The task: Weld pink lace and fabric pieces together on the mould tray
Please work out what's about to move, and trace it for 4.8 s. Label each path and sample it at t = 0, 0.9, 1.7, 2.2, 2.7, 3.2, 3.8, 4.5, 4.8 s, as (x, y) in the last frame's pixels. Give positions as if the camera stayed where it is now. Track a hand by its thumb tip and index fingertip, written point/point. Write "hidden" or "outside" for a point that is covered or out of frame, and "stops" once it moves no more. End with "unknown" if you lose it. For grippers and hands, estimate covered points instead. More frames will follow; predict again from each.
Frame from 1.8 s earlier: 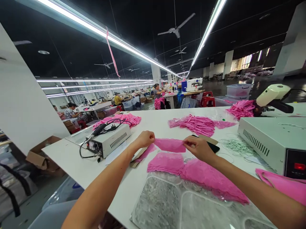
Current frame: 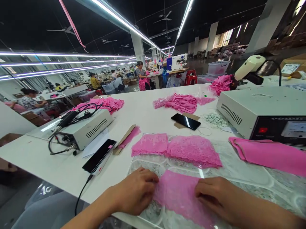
pink lace piece: (179, 194) (187, 193) stops
pink lace piece: hidden (188, 144) (188, 146) (199, 145) (289, 171) outside outside stops
pink fabric piece: (273, 155) (273, 155) (273, 155) (273, 155) (273, 155) (273, 155) (274, 149) stops
left hand: (150, 196)/(151, 201) (177, 151)/(176, 147) (178, 150)/(176, 145) (193, 158)/(188, 153) (226, 169)/(228, 170) (244, 217)/(250, 225) (255, 156)/(252, 148) (252, 152)/(249, 145) (258, 149)/(254, 143)
right hand: (200, 194)/(200, 205) (176, 152)/(180, 153) (179, 148)/(180, 149) (193, 134)/(191, 135) (285, 165)/(286, 172) outside (271, 162)/(272, 159) (267, 158)/(268, 157) (259, 155)/(262, 153)

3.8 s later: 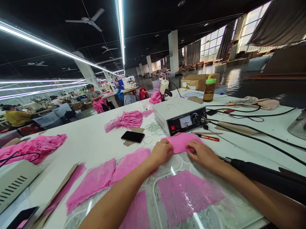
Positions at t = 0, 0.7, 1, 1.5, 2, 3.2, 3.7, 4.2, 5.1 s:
pink fabric piece: (182, 142) (181, 142) (180, 141) (181, 177) (184, 184) (197, 193) (198, 192) (182, 186) (183, 185)
left hand: (176, 151)/(174, 146) (175, 149)/(173, 144) (176, 146)/(175, 142) (165, 189)/(168, 198) (168, 203)/(169, 211) (183, 206)/(184, 214) (183, 206)/(183, 213) (227, 218)/(210, 195) (223, 215)/(210, 199)
right hand: (184, 151)/(185, 148) (181, 150)/(182, 149) (177, 149)/(179, 147) (198, 185)/(194, 192) (214, 185)/(208, 185) (222, 190)/(226, 202) (225, 193)/(232, 206) (224, 190)/(230, 201) (227, 193)/(230, 204)

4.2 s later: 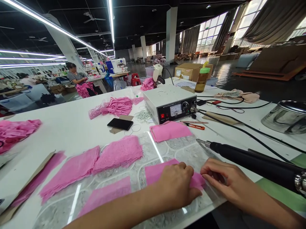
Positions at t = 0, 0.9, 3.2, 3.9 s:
pink fabric piece: (165, 172) (164, 172) (174, 176) (174, 176)
pink fabric piece: (170, 131) (170, 131) (112, 206) (109, 214)
left hand: (202, 195)/(189, 177) (198, 193)/(189, 181) (84, 217)/(82, 228) outside
right hand: (202, 174)/(206, 182) (205, 175)/(205, 184) (159, 206)/(160, 207) (136, 218)/outside

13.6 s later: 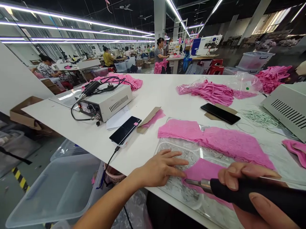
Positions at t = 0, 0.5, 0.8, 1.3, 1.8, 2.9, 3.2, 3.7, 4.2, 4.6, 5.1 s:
black handheld ultrasonic welder: (256, 195) (249, 191) (254, 192) (253, 182) (261, 175) (300, 163) (293, 161) (288, 160) (277, 161) (269, 160) (267, 162)
left hand: (167, 170)/(184, 177) (168, 171)/(184, 179) (166, 171)/(184, 178) (169, 171)/(182, 178) (170, 172)/(184, 177) (198, 178)/(204, 171) (200, 179)/(203, 171) (201, 181)/(203, 172) (186, 194)/(188, 180) stops
right hand: (253, 187)/(246, 176) (247, 185)/(240, 177) (248, 185)/(242, 180) (241, 174)/(238, 170) (246, 164)/(249, 163) (261, 148)/(269, 149) (258, 147)/(261, 147) (250, 147)/(256, 149) (253, 152)/(258, 151) (246, 152)/(255, 152) (244, 152)/(247, 154)

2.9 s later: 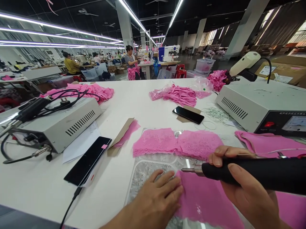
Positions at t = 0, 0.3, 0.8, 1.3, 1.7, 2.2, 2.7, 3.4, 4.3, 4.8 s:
black handheld ultrasonic welder: (256, 174) (250, 173) (247, 172) (240, 177) (234, 177) (233, 183) outside outside (300, 176) (285, 171)
left hand: (180, 202)/(184, 189) (182, 203)/(184, 190) (183, 206)/(184, 190) outside/(171, 207) outside/(171, 209) outside/(171, 209) (185, 200)/(188, 194) (180, 192)/(186, 179) (178, 194)/(183, 182) (178, 194)/(182, 182)
right hand: (224, 161)/(230, 160) (222, 161)/(224, 159) (216, 161)/(221, 161) (219, 169)/(223, 165) (214, 170)/(221, 166) (212, 173)/(215, 173) (304, 164)/outside (300, 165)/(303, 164) (265, 165)/(273, 164) (249, 159)/(255, 160)

